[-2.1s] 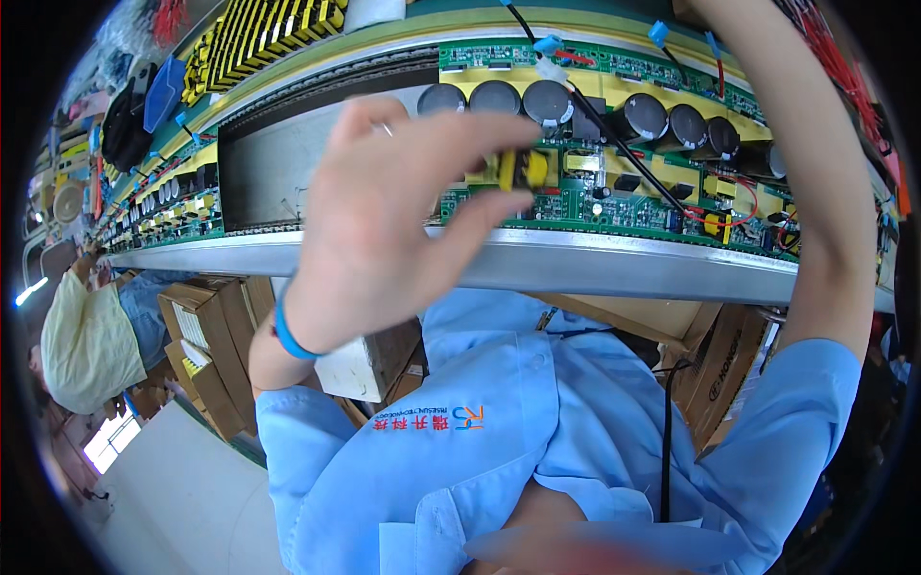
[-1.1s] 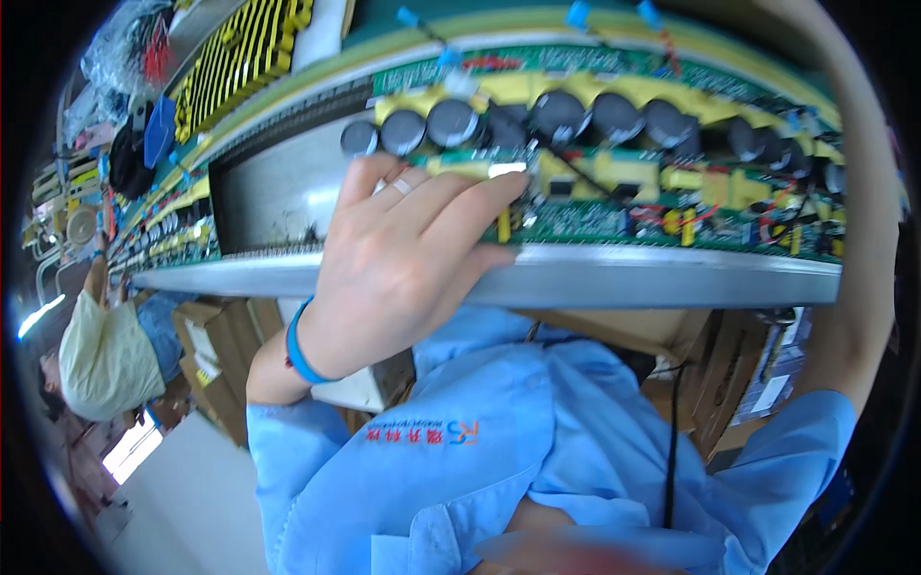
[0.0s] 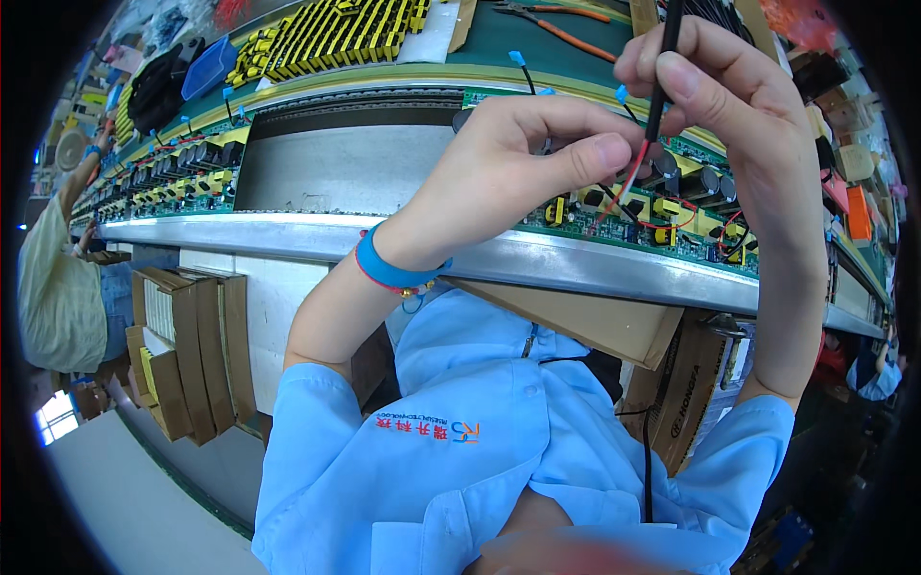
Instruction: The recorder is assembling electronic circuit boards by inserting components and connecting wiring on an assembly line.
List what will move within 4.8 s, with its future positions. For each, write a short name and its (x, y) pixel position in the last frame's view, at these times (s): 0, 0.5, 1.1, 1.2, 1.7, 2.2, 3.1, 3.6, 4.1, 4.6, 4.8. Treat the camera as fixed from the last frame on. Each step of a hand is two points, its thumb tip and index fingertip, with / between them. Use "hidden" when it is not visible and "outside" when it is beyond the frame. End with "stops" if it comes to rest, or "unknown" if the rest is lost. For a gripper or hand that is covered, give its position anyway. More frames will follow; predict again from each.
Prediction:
black sleeved cable with red wire and white plug: (659, 93) (514, 227) (535, 324) (525, 313) (456, 343) (448, 340) (561, 284) (568, 307) (617, 230) stops
left hand: (635, 169)/(642, 158) (545, 218)/(554, 192) (510, 282)/(523, 265) (500, 278)/(514, 257) (492, 276)/(504, 247) (509, 266)/(515, 232) (511, 306)/(534, 294) (523, 273)/(536, 251) (562, 253)/(570, 221) (567, 262)/(577, 218) (567, 261)/(572, 219)
right hand: (676, 64)/(645, 73) (621, 240)/(610, 159) (555, 261)/(545, 242) (553, 256)/(542, 238) (550, 252)/(538, 236) (555, 239)/(548, 225) (588, 241)/(556, 223) (622, 232)/(599, 196) (605, 167)/(594, 150) (596, 171)/(586, 154) (596, 166)/(580, 152)

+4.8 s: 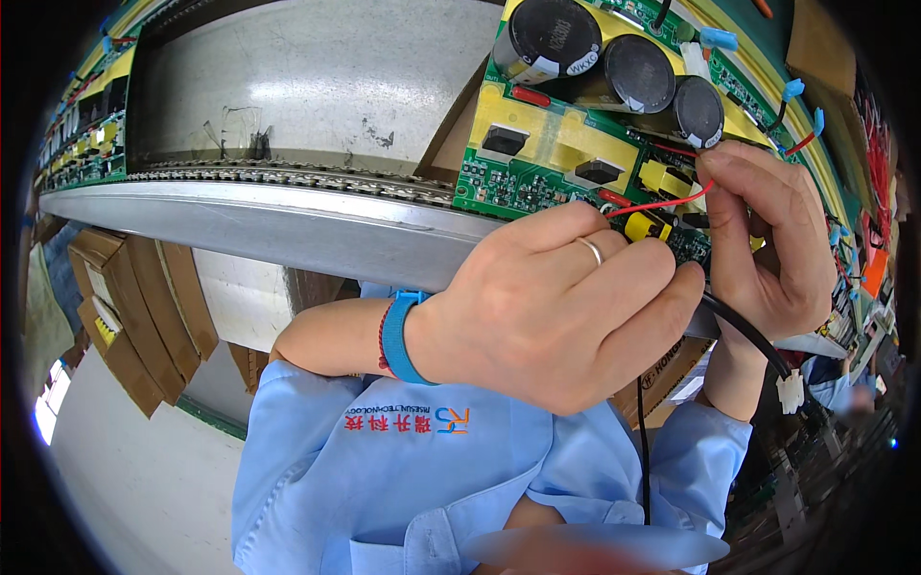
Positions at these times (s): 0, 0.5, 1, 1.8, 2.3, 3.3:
black sleeved cable with red wire and white plug: (719, 308) (719, 301) (713, 203) (711, 245) hidden hidden
green circuit board with capacitors: (676, 158) (676, 158) (676, 158) (704, 182) (757, 234) (825, 289)
green circuit board with capacitors: hidden hidden hidden (72, 163) (72, 163) (158, 94)
left hand: (633, 316)/(670, 267) (638, 313)/(675, 267) (630, 225)/(660, 201) (499, 144)/(494, 132) (115, 102)/(111, 94) (93, 173)/(91, 154)
right hand: (722, 174)/(718, 154) (716, 175)/(712, 154) (735, 181)/(731, 134) (574, 267)/(507, 210) (618, 218)/(594, 171) (771, 253)/(767, 214)

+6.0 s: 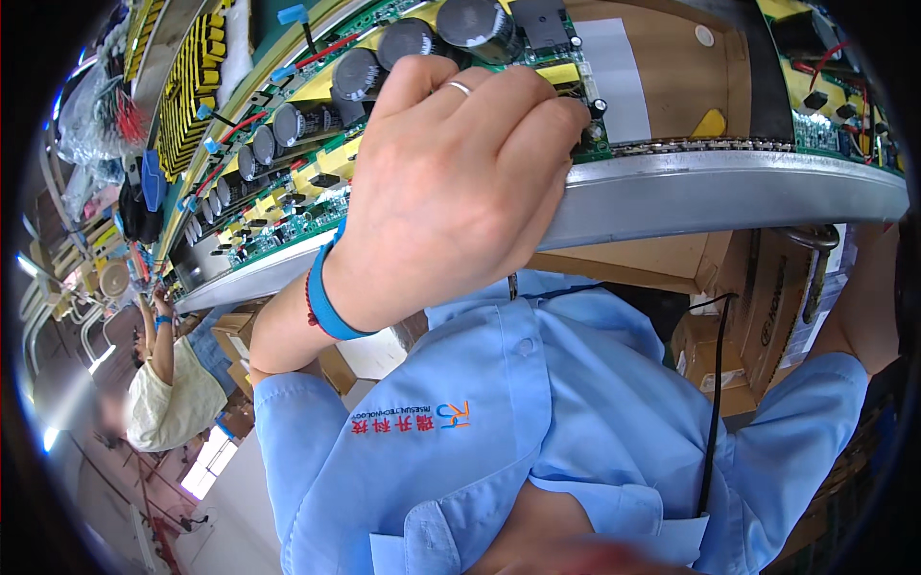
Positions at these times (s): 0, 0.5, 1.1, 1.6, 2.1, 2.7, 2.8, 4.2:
black sleeved cable with red wire and white plug: hidden (671, 45) (439, 118) (581, 227) (587, 242) (607, 231) (612, 227) (482, 107)
left hand: (530, 159)/(563, 120) (616, 154)/(622, 105) (447, 253)/(405, 198) (486, 276)/(472, 271) (496, 242)/(485, 222) (515, 237)/(502, 213) (517, 234)/(505, 207) (450, 191)/(437, 165)

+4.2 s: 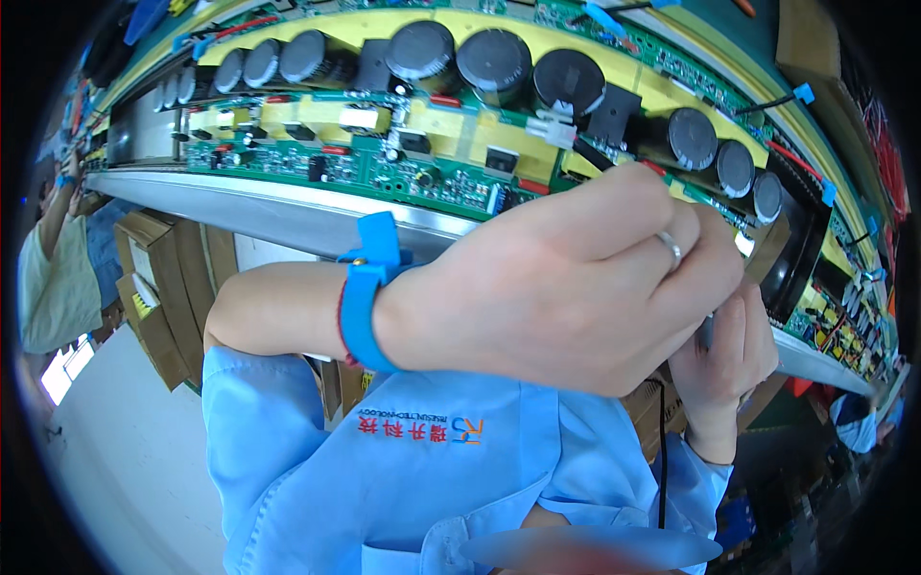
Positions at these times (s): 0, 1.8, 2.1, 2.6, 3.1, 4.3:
black sleeved cable with red wire and white plug: (602, 158) (641, 172) (625, 167) (611, 171) (601, 157) (638, 175)
left hand: (632, 265)/(655, 246) outside (511, 242)/(561, 208) (524, 241)/(573, 204) (623, 308)/(681, 256) (655, 301)/(686, 258)
right hand: (702, 289)/(702, 271) (765, 325)/(765, 293) (753, 308)/(765, 282) (733, 299)/(742, 284) (740, 298)/(746, 282) (772, 247)/(780, 230)

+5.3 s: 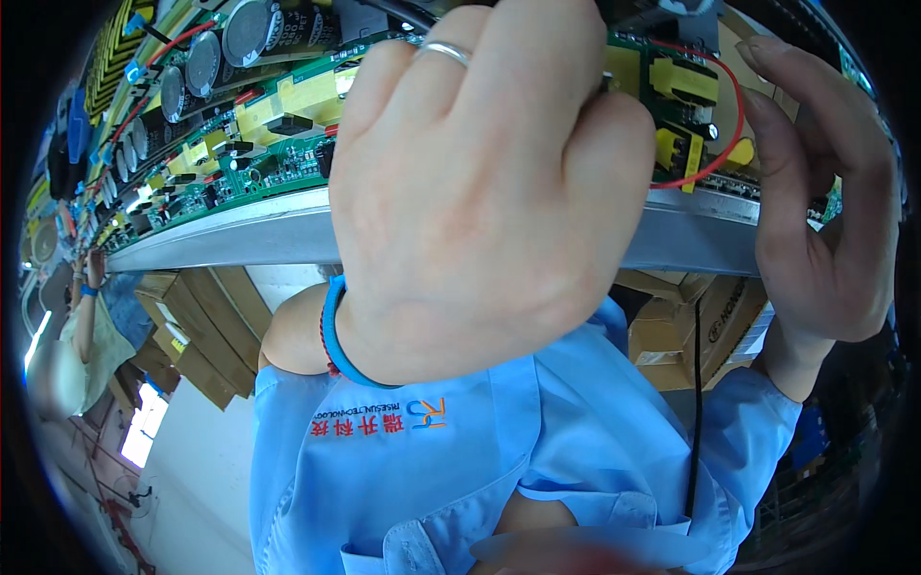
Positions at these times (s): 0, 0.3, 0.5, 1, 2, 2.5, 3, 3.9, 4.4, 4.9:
black sleeved cable with red wire and white plug: (410, 14) (349, 4) outside (351, 5) outside outside outside (433, 30) (462, 25) (683, 49)
left hand: (592, 165)/(642, 142) (589, 160)/(642, 137) (582, 161)/(643, 138) (552, 148)/(612, 121) (586, 169)/(614, 151) (571, 138)/(594, 134) (589, 149)/(628, 138) (572, 127)/(614, 123) (578, 132)/(620, 123) (464, 228)/(481, 209)
right hand: (759, 111)/(781, 57) (795, 183)/(822, 152) (803, 199)/(828, 170) (803, 195)/(820, 154) (753, 143)/(754, 69) (732, 79)/(720, 85) outside outside/(576, 15) outside (781, 96)/(729, 47)

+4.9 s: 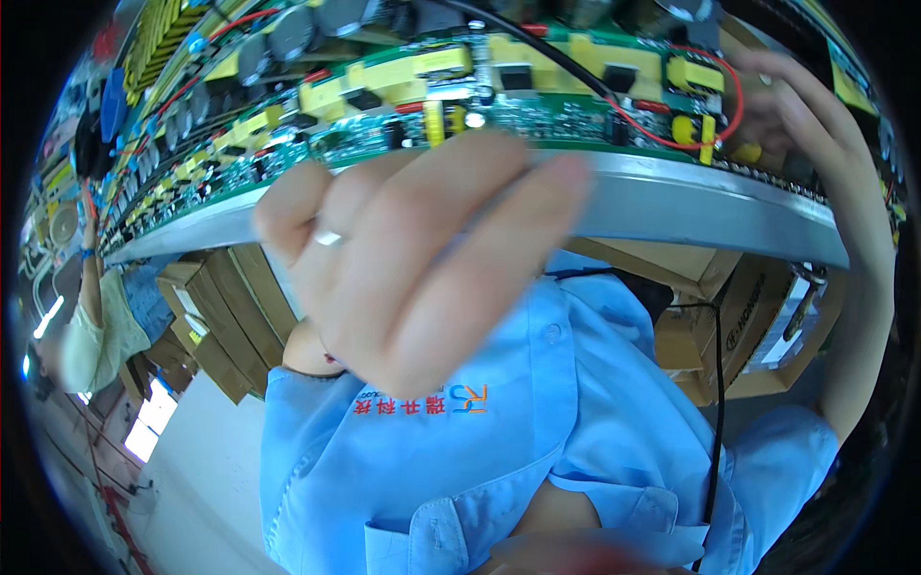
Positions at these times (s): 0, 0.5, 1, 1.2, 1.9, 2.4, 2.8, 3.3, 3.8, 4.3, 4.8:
green circuit board with capacitors: (453, 50) (490, 44) (632, 38) (612, 43) (618, 35) stops
black sleeved cable with red wire and white plug: hidden hidden hidden hidden hidden (412, 265) (400, 378) (408, 347) (410, 352) (595, 185) (593, 219)
left hand: (518, 189)/(543, 156) (420, 194)/(403, 139) (528, 207)/(543, 152) (504, 196)/(520, 163) (693, 209)/(684, 107) (532, 210)/(534, 198) (522, 261)/(534, 237) (510, 226)/(518, 181) (519, 224)/(521, 180) (523, 238)/(551, 192) (528, 260)/(559, 252)

